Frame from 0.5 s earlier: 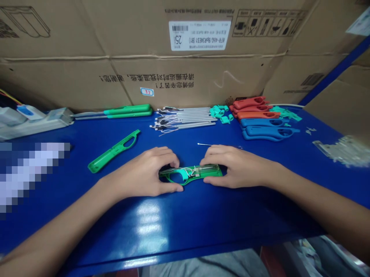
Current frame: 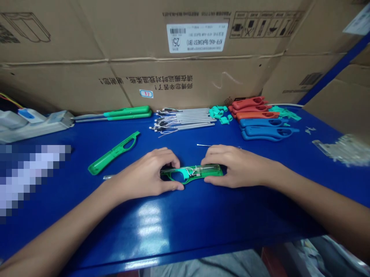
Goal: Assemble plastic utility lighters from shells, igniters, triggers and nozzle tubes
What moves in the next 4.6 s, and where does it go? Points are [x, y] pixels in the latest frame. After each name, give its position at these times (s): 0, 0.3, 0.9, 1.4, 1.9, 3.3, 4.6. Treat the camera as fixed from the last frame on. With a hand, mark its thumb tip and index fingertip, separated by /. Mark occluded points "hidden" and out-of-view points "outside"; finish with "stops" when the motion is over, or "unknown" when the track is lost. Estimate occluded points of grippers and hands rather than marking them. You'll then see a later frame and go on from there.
left hand: [184, 188]/[177, 171] [184, 187]/[179, 172] [184, 187]/[178, 175] [179, 182]/[179, 178] [169, 171]/[176, 173] [175, 169]/[181, 173] [170, 166]/[182, 165]
right hand: [206, 180]/[203, 171] [203, 181]/[196, 165] [191, 182]/[184, 172] [191, 183]/[187, 174] [191, 183]/[186, 174] [191, 182]/[188, 176] [192, 178]/[193, 169]

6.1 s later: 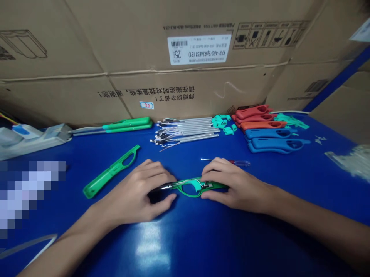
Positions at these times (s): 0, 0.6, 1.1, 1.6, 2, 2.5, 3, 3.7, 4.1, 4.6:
open green lighter assembly with trigger and nozzle tube: [194, 185] [190, 183] [188, 187] [189, 190] [189, 190] [189, 191] [192, 188] [193, 188] [191, 188] [190, 185]
green lighter shell half: [112, 172] [122, 158] [116, 140] [178, 155] [195, 174] [197, 181] [199, 176] [200, 175] [198, 176] [199, 173]
left hand: [174, 192]/[179, 187] [142, 153]/[136, 150] [134, 145]/[124, 143] [153, 157]/[149, 148] [176, 181]/[172, 165] [156, 186]/[160, 186] [163, 185]/[164, 185] [167, 184]/[166, 192] [164, 185]/[167, 189] [173, 182]/[172, 182]
right hand: [203, 196]/[200, 187] [204, 189]/[199, 183] [205, 194]/[197, 176] [207, 177]/[202, 159] [204, 191]/[198, 167] [204, 195]/[218, 180] [204, 193]/[210, 178] [204, 192]/[210, 177] [203, 192]/[209, 178] [202, 188]/[214, 176]

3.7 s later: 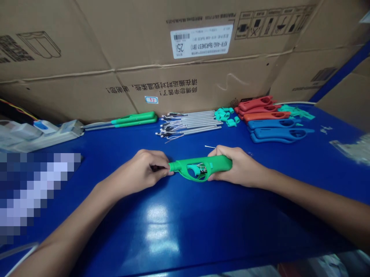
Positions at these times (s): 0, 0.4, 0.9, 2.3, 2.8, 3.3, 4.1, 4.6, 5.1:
open green lighter assembly with trigger and nozzle tube: [197, 175] [195, 175] [194, 172] [201, 183] [200, 183] [197, 179] stops
green lighter shell half: [203, 164] [202, 165] [202, 161] [212, 155] [201, 205] [196, 209] [195, 206] [193, 208] [196, 204]
left hand: [173, 171]/[172, 178] [170, 172]/[172, 176] [178, 169]/[178, 170] [185, 181]/[189, 183] [186, 183]/[193, 183] [178, 176]/[186, 177] [180, 175]/[194, 174] [178, 175]/[194, 176] [176, 177]/[192, 183]
right hand: [207, 179]/[213, 165] [207, 179]/[211, 166] [205, 174]/[216, 164] [214, 172]/[224, 165] [217, 186]/[213, 187] [212, 191]/[206, 191] [210, 186]/[211, 190] [209, 187]/[203, 189] [212, 185]/[211, 188]

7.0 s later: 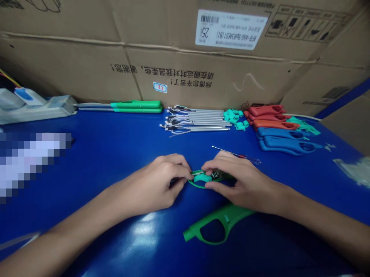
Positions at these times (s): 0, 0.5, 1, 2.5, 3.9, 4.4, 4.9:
open green lighter assembly with trigger and nozzle tube: [200, 178] [203, 179] [204, 179] [204, 180] [206, 181] [208, 181] [209, 179]
left hand: [186, 178]/[197, 185] [188, 178]/[198, 182] [188, 178]/[202, 181] stops
right hand: [207, 183]/[201, 175] [207, 185]/[196, 176] [208, 186]/[199, 177] [209, 177]/[202, 179] [207, 175]/[202, 181] [214, 176]/[206, 181] [220, 182]/[206, 177]

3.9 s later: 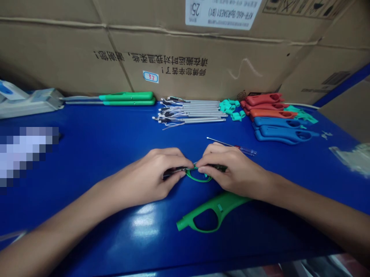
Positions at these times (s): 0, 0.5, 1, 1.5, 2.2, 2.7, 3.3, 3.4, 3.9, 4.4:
open green lighter assembly with trigger and nozzle tube: [199, 172] [201, 172] [203, 171] [202, 172] [202, 173] [201, 166] stops
left hand: [184, 171]/[198, 170] [185, 172]/[197, 170] [183, 172]/[197, 171] [182, 173]/[202, 169] [184, 174]/[193, 178] [183, 168]/[189, 172] [183, 168]/[191, 169] [183, 167]/[191, 168] [182, 171]/[188, 169] [182, 168]/[192, 166]
right hand: [200, 167]/[196, 173] [207, 167]/[199, 172] [214, 173]/[199, 169] [208, 176]/[198, 169] [210, 180]/[212, 177] [209, 172]/[204, 160] [208, 174]/[201, 163] stops

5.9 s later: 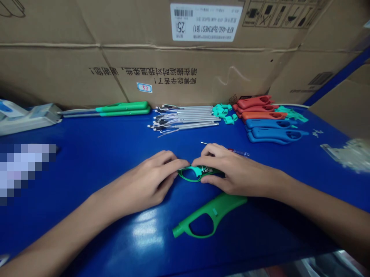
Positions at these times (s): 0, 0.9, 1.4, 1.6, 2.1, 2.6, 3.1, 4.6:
left hand: [177, 174]/[192, 167] [178, 173]/[185, 174] [176, 173]/[184, 173] [177, 173]/[184, 172] [176, 174]/[184, 173] [176, 173]/[184, 174] [176, 173]/[184, 173] [175, 172]/[182, 170]
right hand: [204, 177]/[193, 171] [203, 180]/[196, 170] [201, 178]/[201, 168] [201, 179]/[200, 169] [203, 177]/[203, 166] [208, 172]/[200, 171] [207, 171]/[201, 169] [232, 227]/[216, 198]

